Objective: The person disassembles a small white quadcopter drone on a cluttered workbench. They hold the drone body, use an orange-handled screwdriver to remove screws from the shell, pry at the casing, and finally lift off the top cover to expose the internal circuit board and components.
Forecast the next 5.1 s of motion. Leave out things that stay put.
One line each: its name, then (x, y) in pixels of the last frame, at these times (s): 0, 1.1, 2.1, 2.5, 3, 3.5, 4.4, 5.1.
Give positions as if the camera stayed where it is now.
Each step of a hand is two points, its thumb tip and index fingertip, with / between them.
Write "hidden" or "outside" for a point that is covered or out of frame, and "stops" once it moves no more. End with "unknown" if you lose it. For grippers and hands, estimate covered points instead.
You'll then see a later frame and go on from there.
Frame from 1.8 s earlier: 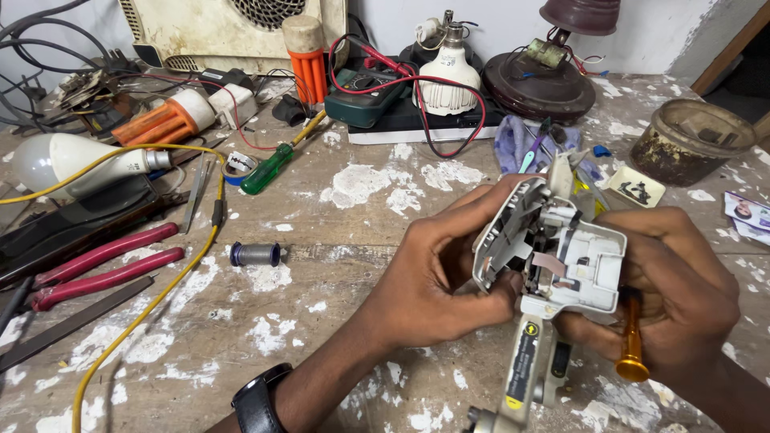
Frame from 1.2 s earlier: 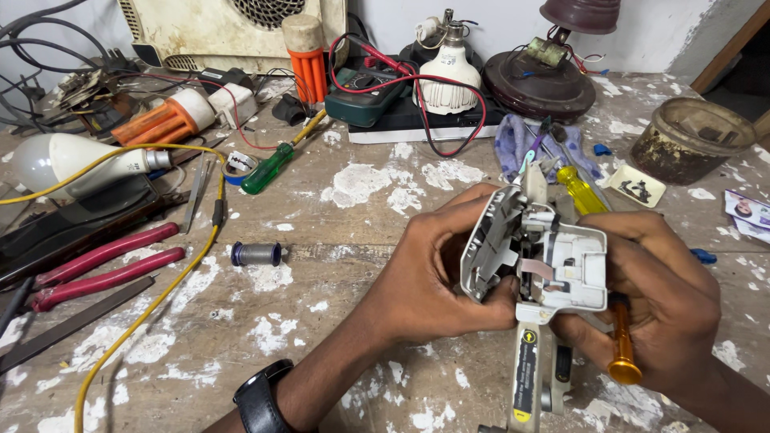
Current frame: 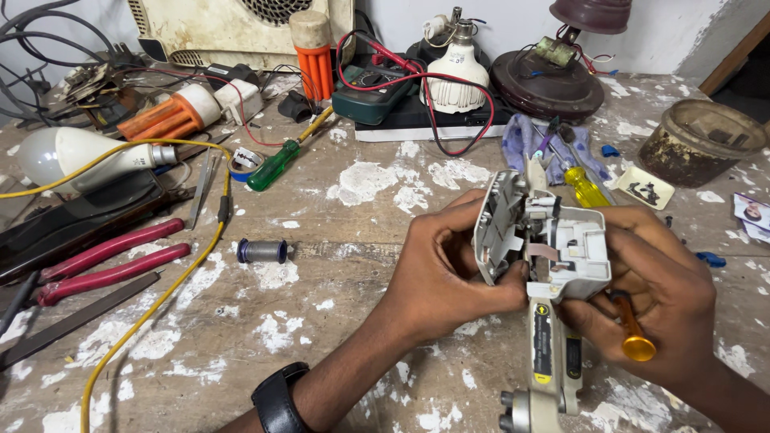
white quadcopter drone: (544, 247) (540, 249) (535, 244) (544, 240) (532, 242) (546, 250) (534, 238) (565, 229)
orange-handled precision screwdriver: (628, 316) (627, 326) (615, 322) (620, 312) (617, 323) (633, 316) (624, 303) (640, 275)
left hand: (524, 280)/(534, 222) (518, 240)/(512, 242) (510, 241)/(511, 228) (521, 237)/(522, 213) (510, 240)/(507, 233) (515, 253)/(517, 194) (507, 237)/(507, 240) (533, 236)/(539, 183)
right hand: (563, 293)/(573, 226) (555, 305)/(590, 233) (551, 297)/(594, 228) (560, 294)/(582, 225) (553, 296)/(576, 227) (559, 310)/(565, 218) (554, 302)/(553, 254) (575, 281)/(567, 224)

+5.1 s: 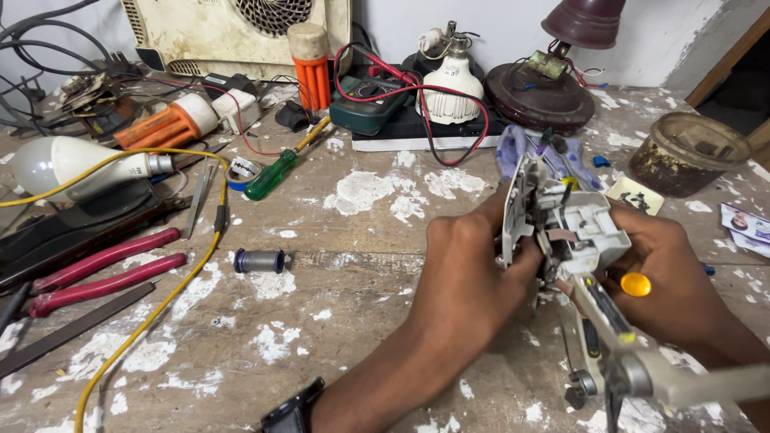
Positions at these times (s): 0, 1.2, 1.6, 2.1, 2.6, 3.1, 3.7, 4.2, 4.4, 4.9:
white quadcopter drone: (559, 238) (494, 214) (502, 207) (514, 210) (520, 207) (501, 207) (550, 202) (552, 216) (552, 226) (573, 253)
orange-handled precision screwdriver: (633, 284) (537, 235) (542, 227) (556, 209) (548, 211) (544, 224) hidden hidden hidden (658, 274)
left hand: (529, 245)/(533, 194) (479, 216)/(470, 196) (514, 256)/(506, 213) (523, 251)/(514, 238) (530, 250)/(495, 253) (507, 218)/(481, 234) (545, 262)/(544, 123) (532, 263)/(547, 174) (532, 270)/(548, 183) (540, 295)/(580, 232)
right hand: (570, 289)/(561, 233) (530, 263)/(547, 192) (512, 252)/(511, 219) (523, 231)/(534, 237) (524, 220)/(534, 225) (565, 291)/(524, 164) (567, 226)/(551, 165) (596, 204)/(539, 225) (591, 225)/(541, 227) (607, 283)/(576, 222)

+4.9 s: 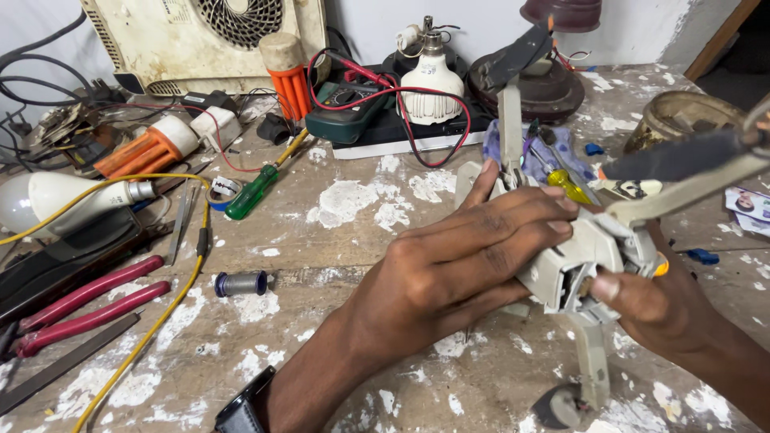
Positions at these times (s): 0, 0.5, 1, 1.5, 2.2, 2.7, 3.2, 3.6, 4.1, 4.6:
white quadcopter drone: (565, 250) (564, 258) (565, 253) (543, 240) (532, 224) stops
orange-handled precision screwdriver: (659, 265) (654, 265) (659, 266) (606, 250) (591, 254) (592, 250) (593, 250) (593, 251) (587, 251) (584, 245)
left hand: (528, 301)/(562, 235) (521, 308)/(551, 246) (531, 305)/(550, 235) (542, 316)/(525, 210) (526, 306)/(531, 208) (516, 304)/(522, 211) (514, 309)/(526, 215) (520, 304)/(523, 213) (505, 278)/(505, 188) (510, 292)/(520, 203)
right hand: (605, 278)/(572, 214) (600, 290)/(563, 219) (603, 269)/(564, 219) (556, 249)/(537, 247) (534, 273)/(531, 241) (531, 273)/(530, 269) (531, 274)/(530, 270) (533, 273)/(532, 266) (530, 245)/(528, 238) (522, 259)/(526, 226)

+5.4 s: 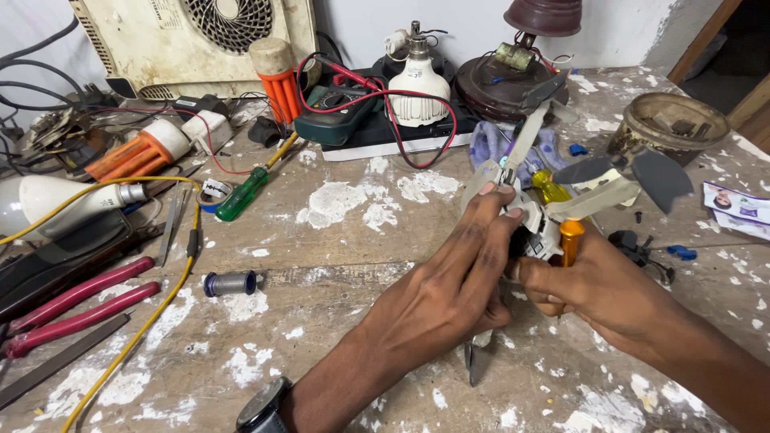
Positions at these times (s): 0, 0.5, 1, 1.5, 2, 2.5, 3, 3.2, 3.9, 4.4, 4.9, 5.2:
white quadcopter drone: (514, 219) (512, 218) (521, 199) (512, 193) (508, 194) (514, 193) (516, 238) (504, 255) (459, 216) (442, 214) (442, 218) (447, 212)
orange-handled precision screwdriver: (570, 244) (576, 247) (584, 247) (557, 285) (549, 278) (587, 242) (600, 238) (605, 237) (635, 229) (593, 239) (505, 240) (520, 239)
left hand: (498, 303)/(511, 209) (498, 309)/(521, 212) (494, 276)/(467, 186) (492, 280)/(487, 210) (485, 271)/(474, 211) (504, 267)/(485, 209) (509, 283)/(510, 206) (513, 297)/(514, 193) (460, 209)/(431, 152) (420, 196)/(426, 154) (433, 223)/(423, 164) (461, 232)/(424, 144)
right hand: (519, 268)/(522, 257) (524, 264)/(518, 260) (519, 261)/(520, 225) (497, 284)/(513, 178) (496, 287)/(513, 178) (532, 260)/(515, 229) (588, 217)/(512, 222) (568, 209)/(507, 282) (723, 201)/(611, 215) (571, 241)/(568, 230) (530, 273)/(517, 242) (579, 285)/(545, 245)

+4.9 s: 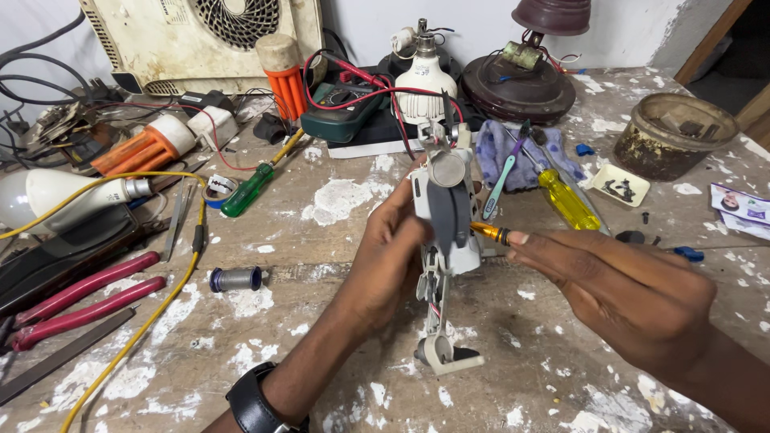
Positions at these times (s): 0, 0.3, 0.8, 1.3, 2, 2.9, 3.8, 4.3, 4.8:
orange-handled precision screwdriver: (511, 239) (527, 238) (524, 237) (520, 247) (519, 259) (514, 261) (504, 264) (532, 269) (532, 254)
left hand: (438, 222)/(428, 163) (467, 231)/(431, 142) (467, 227)/(423, 142) (460, 239)/(428, 147) (461, 246)/(436, 162) (455, 237)/(420, 160) (454, 230)/(409, 155) (454, 236)/(411, 163) (447, 235)/(404, 164)
right hand: (537, 272)/(524, 241) (585, 285)/(552, 245) (576, 272)/(542, 242) (571, 298)/(538, 255) (559, 306)/(529, 270) (539, 285)/(516, 261) (530, 290)/(503, 264) (517, 269)/(510, 252) (522, 261)/(513, 243)

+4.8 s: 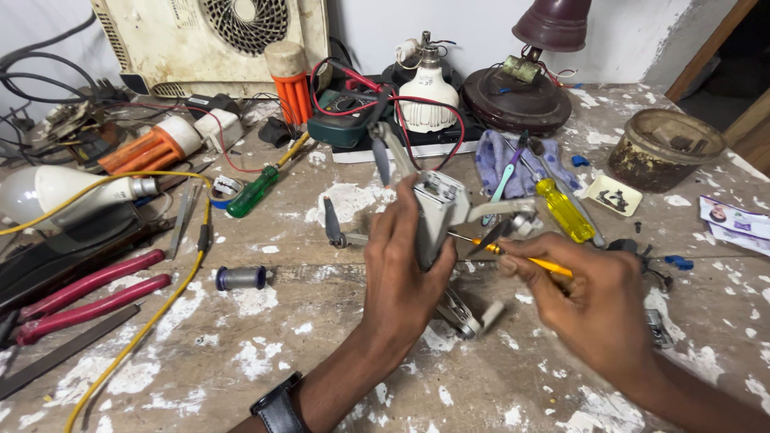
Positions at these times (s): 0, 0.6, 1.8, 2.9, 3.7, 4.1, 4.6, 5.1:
orange-handled precision screwdriver: (529, 260) (529, 257) (491, 269) (515, 247) (529, 264) (518, 258) (498, 269) (524, 255)
left hand: (447, 240)/(408, 170) (448, 242)/(404, 170) (464, 242)/(422, 170) (454, 240)/(411, 165) stops
right hand: (520, 266)/(512, 249) (514, 255)/(505, 259) (519, 302)/(504, 273) (523, 251)/(508, 255) (521, 262)/(516, 271) (518, 262)/(507, 261) (512, 289)/(506, 273) (525, 261)/(511, 250)

